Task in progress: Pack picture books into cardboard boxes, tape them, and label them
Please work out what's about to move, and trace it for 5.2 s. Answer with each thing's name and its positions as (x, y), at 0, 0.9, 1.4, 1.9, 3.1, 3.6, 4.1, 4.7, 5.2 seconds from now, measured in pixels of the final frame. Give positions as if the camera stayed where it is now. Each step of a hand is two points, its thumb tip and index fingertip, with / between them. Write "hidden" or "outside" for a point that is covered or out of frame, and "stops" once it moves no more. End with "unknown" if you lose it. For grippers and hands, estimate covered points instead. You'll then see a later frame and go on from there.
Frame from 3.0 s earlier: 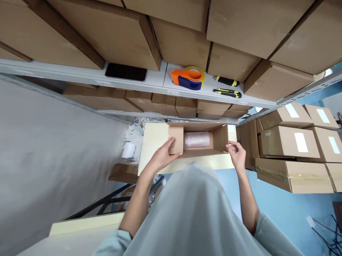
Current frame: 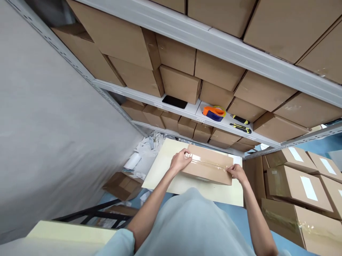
brown cardboard box: (208, 164) (199, 162) stops
orange and blue tape dispenser with yellow tape: (214, 113) (212, 112) (211, 123) (210, 136) (217, 161) (226, 166) (220, 171) (217, 169) (219, 162)
left hand: (190, 158)/(189, 155) (206, 131)/(209, 129) (204, 139)/(208, 136) (201, 148)/(201, 145) (192, 176)/(195, 164) (198, 185)/(206, 181) (190, 189)/(195, 189) (167, 174)/(169, 176) (173, 162)/(173, 166)
right hand: (226, 169)/(230, 173) (213, 119)/(216, 114) unknown

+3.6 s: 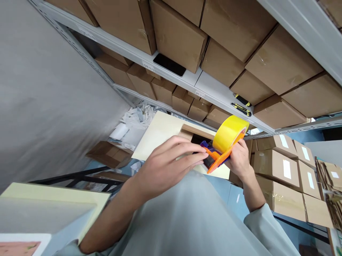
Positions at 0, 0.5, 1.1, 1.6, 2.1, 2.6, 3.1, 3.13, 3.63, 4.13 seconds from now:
brown cardboard box: (197, 136) (197, 136) (197, 136) (197, 136) (197, 136) (197, 136) (197, 136) (197, 136) (197, 136) (204, 146)
orange and blue tape dispenser with yellow tape: (224, 145) (218, 150) (212, 147) (213, 139) (210, 138) (205, 142) (202, 142) (202, 142) (203, 144) (222, 152)
left hand: (200, 161)/(211, 158) (191, 164)/(196, 165) (161, 146)/(163, 149) (167, 135)/(166, 140) (170, 129)/(171, 136) (169, 129)/(168, 134) (174, 133)/(174, 138) (176, 134)/(175, 138) (180, 137)/(179, 136) (180, 137)/(178, 136)
right hand: (222, 149)/(221, 153) (217, 155)/(215, 161) (210, 159)/(215, 159) (208, 142)/(218, 145) (206, 139)/(215, 144) (201, 144)/(212, 147) (196, 143)/(209, 146) (196, 143)/(209, 146) (195, 145)/(209, 149) (216, 155)/(225, 157)

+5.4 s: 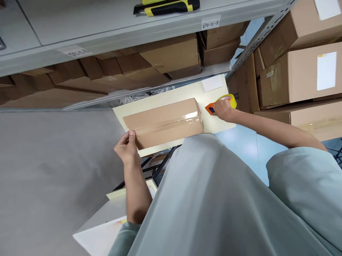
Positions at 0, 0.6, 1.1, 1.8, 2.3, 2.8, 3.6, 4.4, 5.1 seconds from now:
brown cardboard box: (164, 124) (156, 130) (156, 130) (155, 127) (168, 125) (170, 123) (152, 113) (156, 115) (159, 117)
orange and blue tape dispenser with yellow tape: (221, 105) (195, 81) outside outside outside outside outside outside outside
left hand: (133, 131)/(131, 130) (176, 117)/(173, 98) (81, 62)/(15, 6) (136, 131)/(111, 122) (144, 123)/(117, 119) (130, 122)/(134, 121) (125, 146)/(111, 140) unknown
right hand: (208, 115)/(214, 111) (196, 96)/(197, 86) (51, 8)/outside (158, 119)/(162, 95) (190, 109)/(202, 95) unknown

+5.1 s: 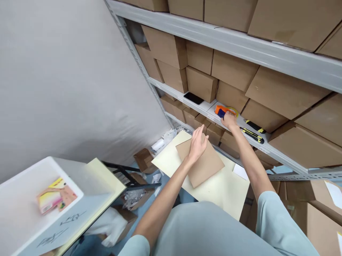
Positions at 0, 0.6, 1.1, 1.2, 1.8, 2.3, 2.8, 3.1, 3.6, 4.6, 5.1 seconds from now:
orange and blue tape dispenser with yellow tape: (226, 112) (221, 142) (196, 210) (197, 226) outside outside (199, 236) (220, 211) (223, 197) (225, 199) (213, 197)
left hand: (207, 136)/(204, 125) (213, 159)/(213, 152) (186, 234)/(188, 229) (182, 253)/(186, 247) outside outside outside (176, 212)/(179, 211) (185, 183)/(186, 183) unknown
right hand: (222, 118)/(226, 113) (217, 148)/(218, 143) (186, 234)/(190, 213) (180, 250)/(184, 229) outside outside (200, 255)/(201, 252) (221, 225)/(225, 219) (221, 206)/(226, 199) (221, 207)/(225, 203) (212, 207)/(211, 201)

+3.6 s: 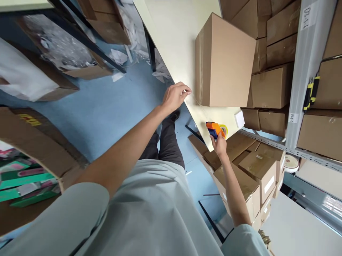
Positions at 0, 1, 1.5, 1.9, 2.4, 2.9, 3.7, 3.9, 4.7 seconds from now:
brown cardboard box: (224, 63) (235, 77) (240, 84) (237, 83) (236, 83) (234, 77) (230, 64) (229, 66) (233, 75)
orange and blue tape dispenser with yellow tape: (216, 130) (214, 132) (207, 125) (229, 141) (235, 118) (220, 104) (199, 113) (204, 127) (222, 116)
right hand: (211, 135)/(216, 133) (209, 136)/(212, 135) (204, 132)/(204, 127) (225, 144)/(224, 143) (235, 123)/(232, 120) (220, 111)/(216, 107) (198, 118)/(197, 111) (203, 132)/(202, 126) (221, 121)/(219, 118)

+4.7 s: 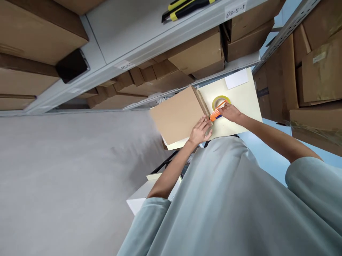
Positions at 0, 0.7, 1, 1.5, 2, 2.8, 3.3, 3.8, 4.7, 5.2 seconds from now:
brown cardboard box: (179, 116) (174, 120) (173, 121) (176, 122) (179, 120) (163, 136) (163, 129) (178, 118) (177, 118) (177, 123)
orange and blue tape dispenser with yellow tape: (220, 108) (207, 127) (220, 130) (226, 90) (212, 90) outside (109, 14) stops
left hand: (211, 131)/(213, 126) (199, 113)/(199, 104) (199, 114)/(200, 104) (202, 119)/(204, 109) (205, 126)/(211, 116) (132, 57)/(86, 12) (172, 126)/(159, 119) (185, 141)/(182, 141) (188, 138)/(190, 139) (179, 135)/(172, 134)
right hand: (224, 112)/(222, 110) (210, 131)/(205, 128) (225, 133)/(221, 131) (230, 95)/(228, 93) (210, 101)/(210, 96) (97, 19)/(96, 3) (129, 38)/(117, 7) (209, 116)/(211, 113) (199, 114)/(201, 113) (200, 112)/(206, 106)

